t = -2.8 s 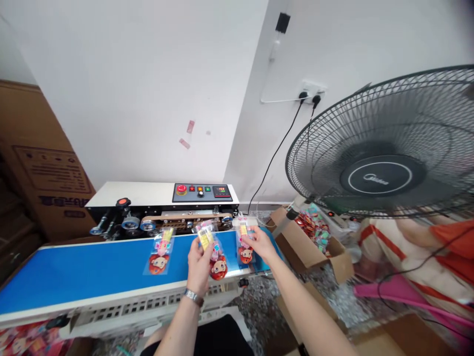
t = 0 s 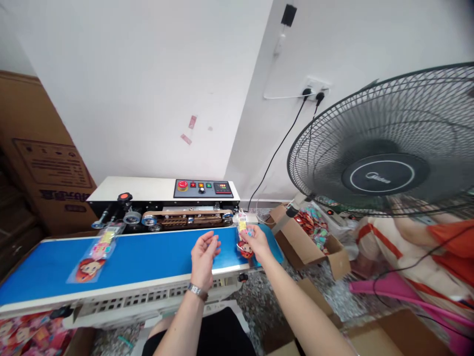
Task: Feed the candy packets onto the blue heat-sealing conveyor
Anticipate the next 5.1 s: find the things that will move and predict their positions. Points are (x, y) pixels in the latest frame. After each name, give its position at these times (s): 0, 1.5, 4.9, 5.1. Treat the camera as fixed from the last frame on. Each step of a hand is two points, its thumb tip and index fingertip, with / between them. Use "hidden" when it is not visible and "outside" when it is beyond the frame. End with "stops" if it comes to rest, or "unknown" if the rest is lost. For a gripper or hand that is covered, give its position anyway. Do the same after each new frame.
left hand: (218, 237)/(213, 234) outside outside outside
right hand: (241, 231)/(245, 227) outside unknown

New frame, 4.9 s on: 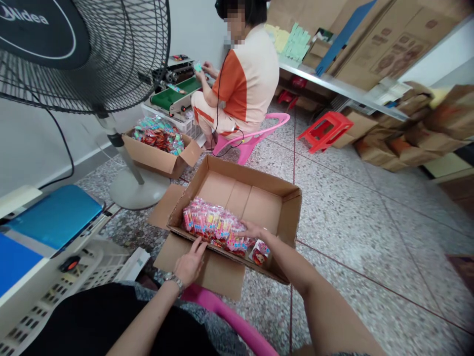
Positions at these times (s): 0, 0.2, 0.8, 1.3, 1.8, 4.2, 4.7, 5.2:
large bunch of pink candy packets: hidden hidden hidden hidden hidden hidden (161, 218) (51, 238)

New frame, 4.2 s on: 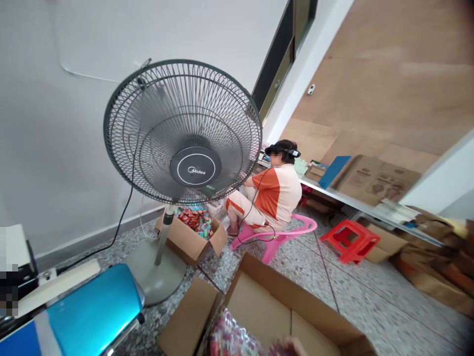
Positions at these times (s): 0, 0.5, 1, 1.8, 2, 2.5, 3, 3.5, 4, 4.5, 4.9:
large bunch of pink candy packets: hidden (224, 355) outside outside outside outside outside outside outside hidden hidden
cartoon girl candy packet: hidden hidden hidden hidden hidden hidden hidden outside outside (42, 342) outside

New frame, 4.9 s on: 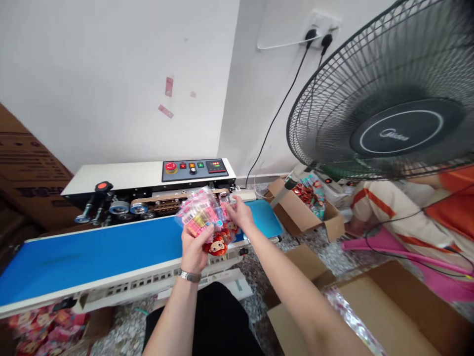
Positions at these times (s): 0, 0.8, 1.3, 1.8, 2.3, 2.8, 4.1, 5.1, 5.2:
large bunch of pink candy packets: (205, 220) (210, 223) (211, 226) (211, 228) (208, 227) (204, 227) (207, 226) (208, 229) (202, 229)
cartoon girl candy packet: (230, 218) (130, 237) (130, 237) hidden hidden hidden hidden hidden hidden
cartoon girl candy packet: hidden hidden hidden hidden hidden (229, 218) (142, 239) hidden hidden
left hand: (214, 225)/(204, 215) (218, 225)/(206, 213) (221, 228)/(205, 214) (221, 233)/(207, 214) (219, 229)/(204, 214) (210, 224)/(198, 215) (214, 225)/(201, 216) (215, 226)/(201, 216) (211, 225)/(198, 217)
right hand: (227, 203)/(232, 197) (221, 211)/(225, 211) (220, 214)/(224, 207) (221, 218)/(215, 207) (221, 218)/(222, 215) (237, 204)/(235, 202) (219, 218)/(224, 216) (225, 217)/(229, 217) (236, 208)/(238, 209)

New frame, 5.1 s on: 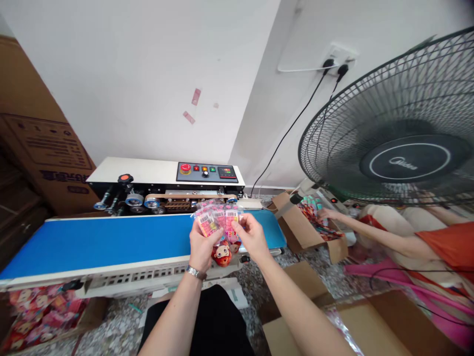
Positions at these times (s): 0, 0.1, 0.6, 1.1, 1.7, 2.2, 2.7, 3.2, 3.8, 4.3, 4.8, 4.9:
cartoon girl candy packet: (233, 228) (239, 223) (232, 223) (174, 230) (174, 230) hidden hidden hidden hidden hidden hidden hidden
cartoon girl candy packet: hidden hidden hidden hidden hidden (245, 221) (237, 226) (238, 222) (178, 229) (178, 229) (178, 229) hidden
cartoon girl candy packet: hidden hidden hidden hidden hidden hidden hidden hidden hidden (249, 219) (232, 216) (220, 218)
right hand: (234, 221)/(237, 222) (244, 214)/(246, 215) (234, 208)/(236, 205) (231, 215)/(235, 216) (230, 227)/(225, 217) (246, 208)/(250, 204) (235, 215)/(237, 206) (239, 207)/(243, 202) (232, 215)/(227, 211) (255, 204)/(252, 202) (230, 209)/(229, 207) (231, 211)/(229, 212)

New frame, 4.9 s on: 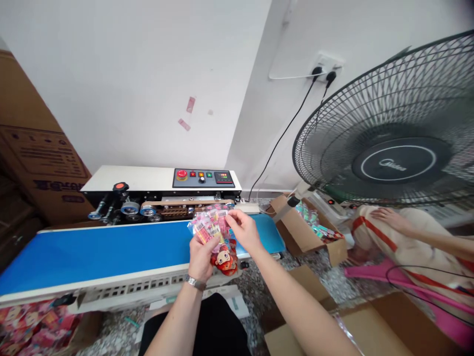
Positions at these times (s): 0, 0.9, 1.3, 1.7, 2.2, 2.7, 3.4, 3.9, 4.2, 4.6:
cartoon girl candy packet: (216, 224) (79, 247) (79, 247) hidden hidden hidden hidden hidden hidden hidden
cartoon girl candy packet: hidden (225, 221) (160, 240) (160, 240) (160, 240) hidden hidden hidden hidden hidden
cartoon girl candy packet: hidden hidden (225, 224) (243, 222) (229, 227) (164, 237) (164, 237) hidden hidden hidden
right hand: (228, 216)/(226, 217) (223, 224)/(218, 210) (226, 221)/(227, 209) (248, 210)/(245, 212) (229, 221)/(228, 214) (228, 225)/(232, 230) (233, 224)/(231, 215) (232, 225)/(228, 219) (231, 229)/(227, 223) (232, 228)/(234, 223)

